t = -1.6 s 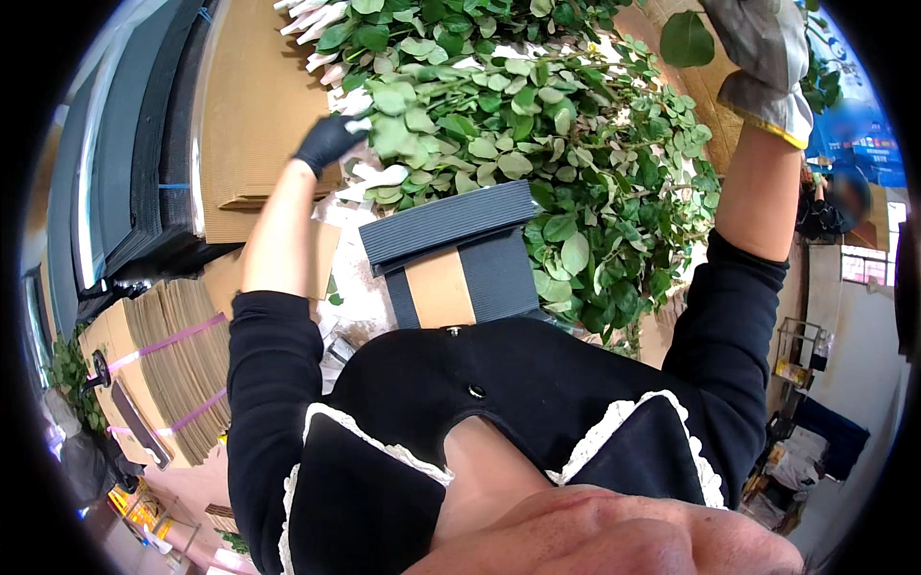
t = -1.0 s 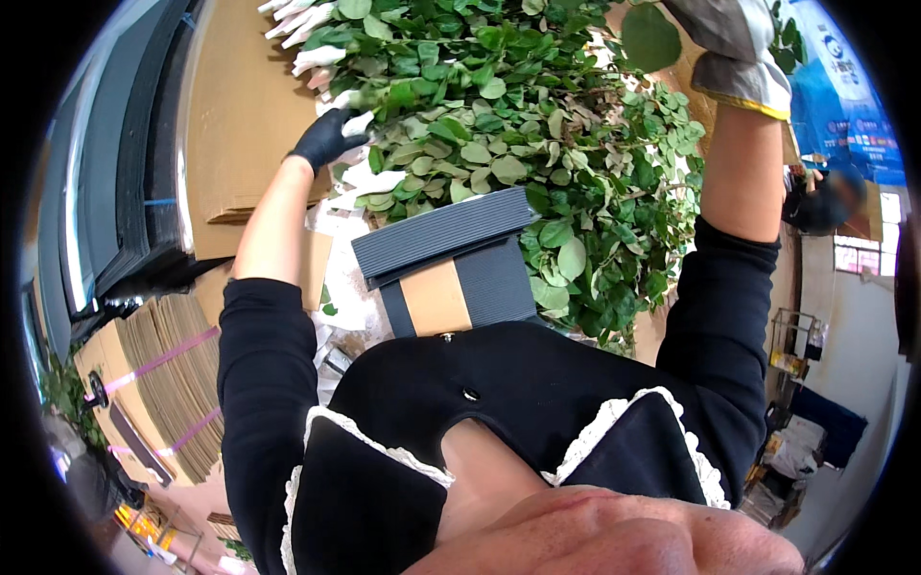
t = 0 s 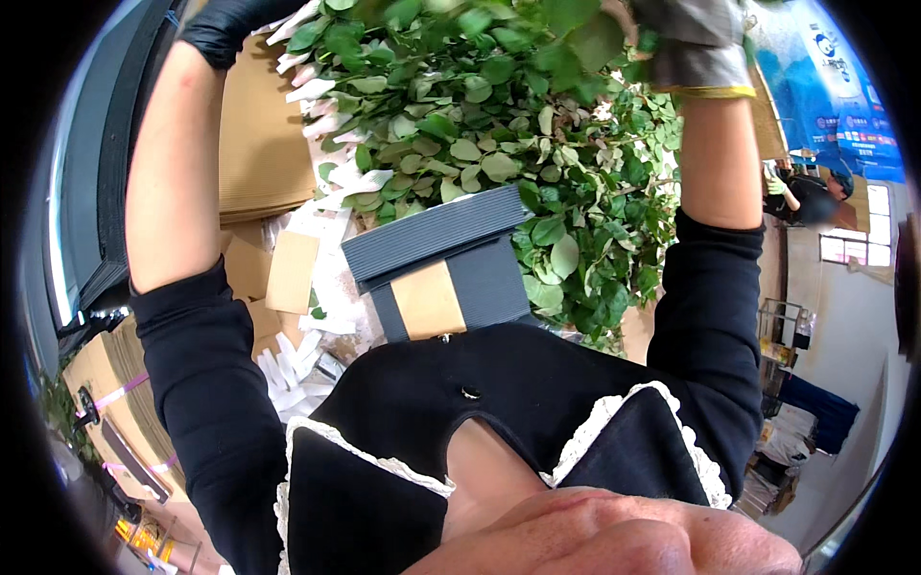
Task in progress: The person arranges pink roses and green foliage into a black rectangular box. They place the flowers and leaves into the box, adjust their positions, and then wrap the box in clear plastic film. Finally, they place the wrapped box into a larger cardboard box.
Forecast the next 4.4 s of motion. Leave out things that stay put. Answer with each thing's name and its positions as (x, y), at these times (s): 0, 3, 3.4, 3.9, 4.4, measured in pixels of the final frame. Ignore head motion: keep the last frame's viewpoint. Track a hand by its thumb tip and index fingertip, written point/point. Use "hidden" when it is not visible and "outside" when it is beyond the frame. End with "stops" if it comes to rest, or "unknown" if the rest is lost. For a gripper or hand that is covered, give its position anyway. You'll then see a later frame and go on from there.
bunch of pink roses with leafy stems: (532, 29) (788, 173) (469, 144) (493, 178) (438, 217)
bunch of white bud sleeves: hidden hidden (362, 173) (389, 211) (343, 306)
left hand: outside (312, 119)/(315, 86) (347, 165)/(364, 118) (315, 189)/(345, 161) (356, 365)/(297, 313)
right hand: outside (807, 91)/(844, 77) (429, 189)/(409, 101) (445, 197)/(423, 149) (398, 237)/(362, 209)

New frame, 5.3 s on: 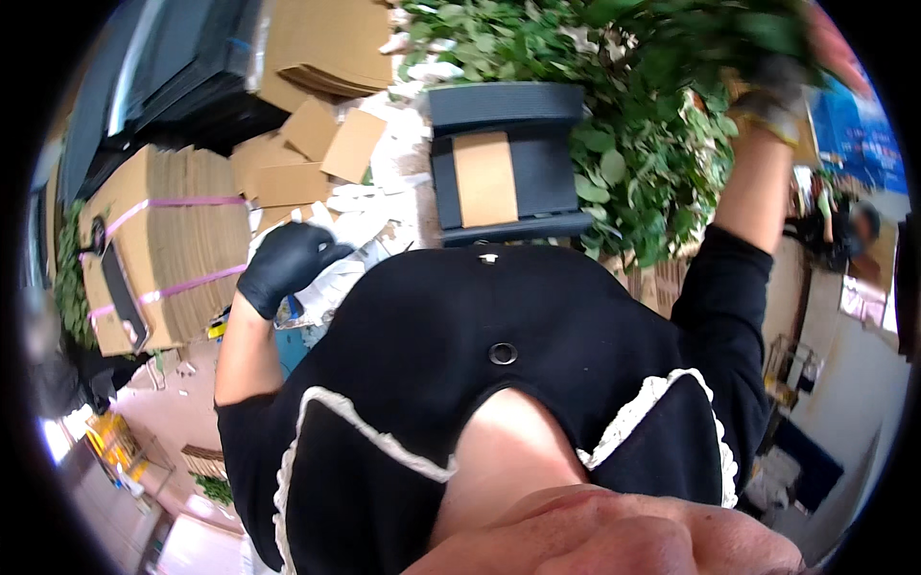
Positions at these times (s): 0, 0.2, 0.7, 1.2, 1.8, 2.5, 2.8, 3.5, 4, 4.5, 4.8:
bunch of pink roses with leafy stems: (719, 43) (829, 153) (545, 153) (542, 159) (539, 148) (538, 157) (530, 159) (526, 164) (515, 178) (523, 173) (517, 166)
left hand: (351, 249)/(330, 248) (395, 222)/(393, 208) (447, 206)/(465, 186) (470, 201)/(474, 181) (471, 224)/(496, 207) (474, 213)/(486, 194) (474, 198)/(478, 171) (470, 186)/(472, 154) (476, 189)/(478, 155) (479, 188)/(486, 149) (451, 186)/(455, 153)
right hand: (686, 39)/(688, 2) (825, 130)/(836, 103) (597, 209)/(598, 169) (572, 206)/(572, 189) (496, 197)/(493, 189) (506, 165)/(506, 154) (499, 161)/(496, 157) (505, 143)/(515, 142) (494, 148)/(495, 141) (507, 179)/(502, 173) (492, 185)/(500, 179)

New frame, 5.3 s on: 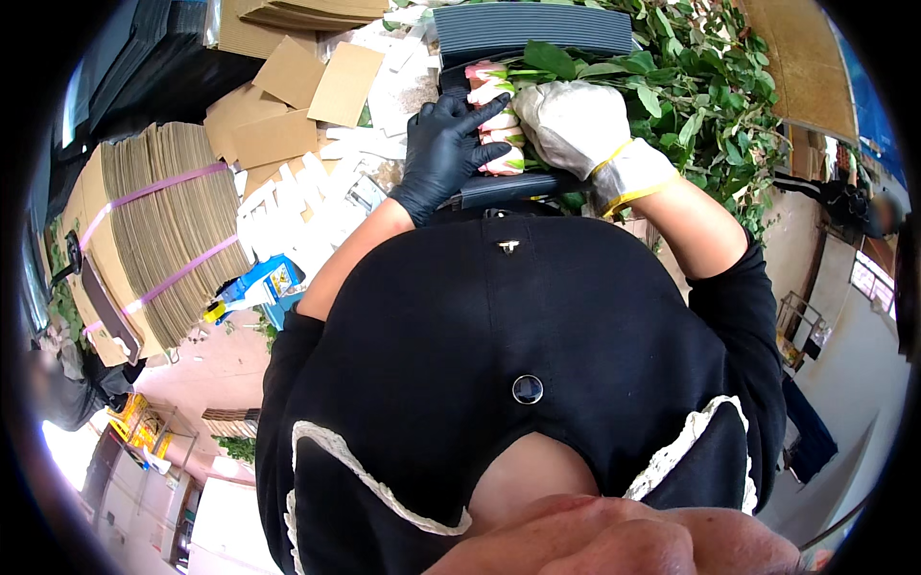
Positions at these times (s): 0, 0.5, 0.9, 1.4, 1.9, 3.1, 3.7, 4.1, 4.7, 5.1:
bunch of pink roses with leafy stems: (554, 93) (559, 97) (548, 102) (547, 107) (552, 108) (628, 93) hidden hidden hidden hidden
black corrugated flower box with clear film: (532, 103) (532, 103) (532, 103) (532, 103) (532, 103) (532, 103) (546, 138) (553, 145) (552, 108) (560, 113)
small brown cardboard divider: (345, 85) (345, 85) (345, 85) (345, 85) (345, 85) (517, 104) (490, 106) (478, 107) hidden hidden
left hand: (505, 150)/(507, 102) (508, 157)/(508, 105) (506, 149)/(506, 100) (505, 154)/(505, 105) (504, 155)/(506, 108) (501, 157)/(518, 115) (491, 146)/(517, 99) (484, 138)/(500, 89) (449, 130)/(489, 94) (503, 149)/(519, 89)
right hand: (542, 114)/(545, 109) (525, 147)/(525, 140) (524, 166)/(538, 154) (537, 165)/(537, 157) (521, 101)/(525, 91) (542, 117)/(552, 118) (543, 71)/(530, 34) (545, 179)/(535, 147) (500, 122)/(516, 96) (617, 119)/(612, 89)

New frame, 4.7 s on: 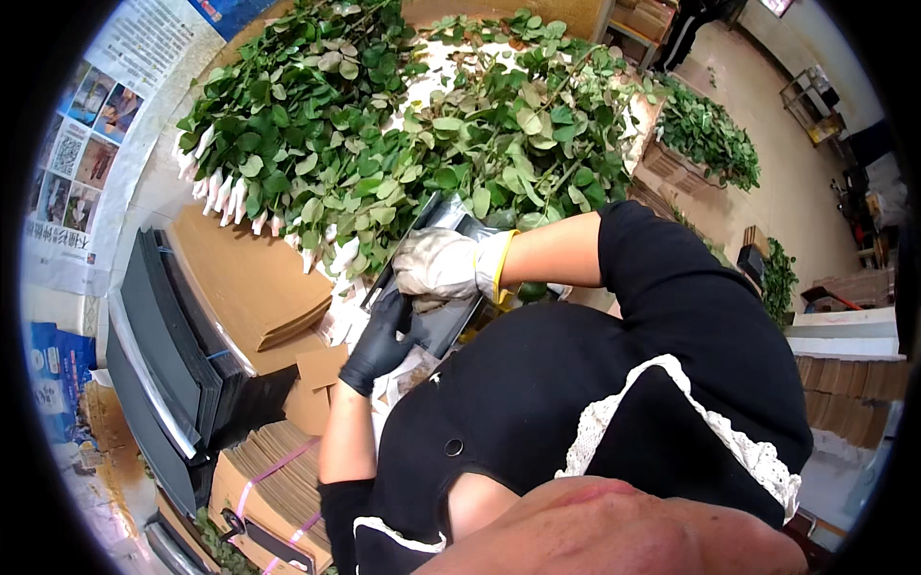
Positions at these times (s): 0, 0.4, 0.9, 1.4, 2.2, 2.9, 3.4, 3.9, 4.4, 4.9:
silver stapler: hidden hidden hidden hidden (411, 359) (434, 398) (448, 361) (388, 338) (388, 331) (394, 270)
left hand: (412, 332)/(410, 292) (449, 312)/(418, 275) (411, 298)/(406, 290) (449, 400)/(416, 409) (427, 398)/(401, 347) (442, 409)/(411, 391) (441, 382)/(422, 363) (369, 362)/(360, 333) (374, 353)/(364, 326) (427, 259)/(424, 252)
right hand: (422, 306)/(415, 284) (476, 227)/(457, 214) (430, 330)/(377, 296) (401, 312)/(399, 296) (406, 309)/(386, 293) (400, 278)/(384, 281) (398, 271)/(383, 277) (404, 278)/(387, 285) (403, 285)/(388, 291) (449, 181)/(432, 147)

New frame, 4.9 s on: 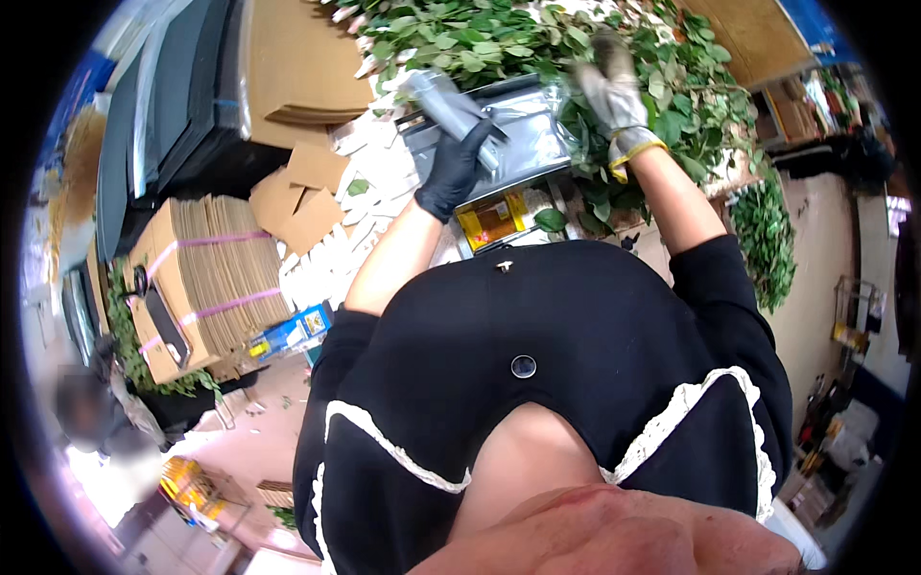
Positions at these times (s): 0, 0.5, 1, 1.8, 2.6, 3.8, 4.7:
silver stapler: (453, 115) (508, 131) (516, 112) (576, 120) (573, 117) (446, 262) (420, 289)
left hand: (491, 127)/(491, 121) (520, 153)/(516, 130) (534, 164)/(536, 123) (534, 172)/(532, 115) (528, 164)/(525, 115) (380, 258)/(349, 247) (330, 307)/(336, 302)
right hand: (562, 79)/(569, 44) (555, 127)/(524, 92) (554, 135)/(528, 78) (605, 128)/(583, 113) (593, 122)/(571, 110) (449, 253)/(454, 249) (428, 301)/(419, 302)

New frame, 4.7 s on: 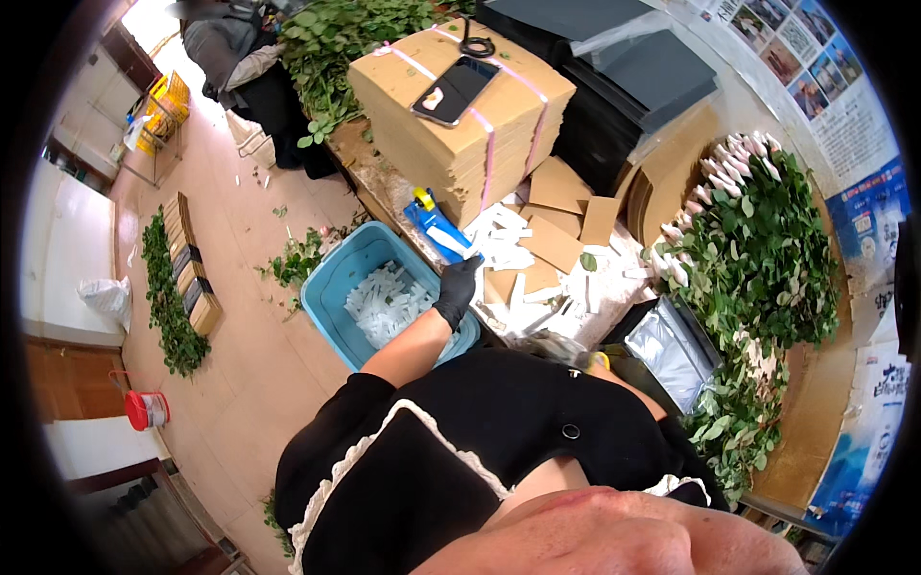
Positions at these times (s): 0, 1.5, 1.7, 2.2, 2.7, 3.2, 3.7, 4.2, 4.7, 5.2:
black corrugated flower box with clear film: (666, 352) (666, 352) (666, 352) (666, 352) (666, 352) (661, 347) (664, 346) (733, 408) outside outside
silver stapler: (535, 345) (607, 411) hidden hidden hidden hidden hidden hidden hidden hidden
left hand: (479, 259)/(479, 262) (697, 296)/(692, 304) (523, 332)/(515, 333) (487, 269)/(489, 256) (529, 302)/(545, 292) (662, 313)/(676, 273) (602, 282)/(607, 278) (721, 309)/(723, 340) outside outside
right hand: (529, 356)/(519, 347) (635, 410)/(633, 409) (601, 409)/(606, 406) (480, 242)/(476, 247) (556, 331)/(562, 332) (675, 385)/(674, 384) (640, 343)/(649, 325) (784, 464)/(801, 464) outside/(674, 574) outside

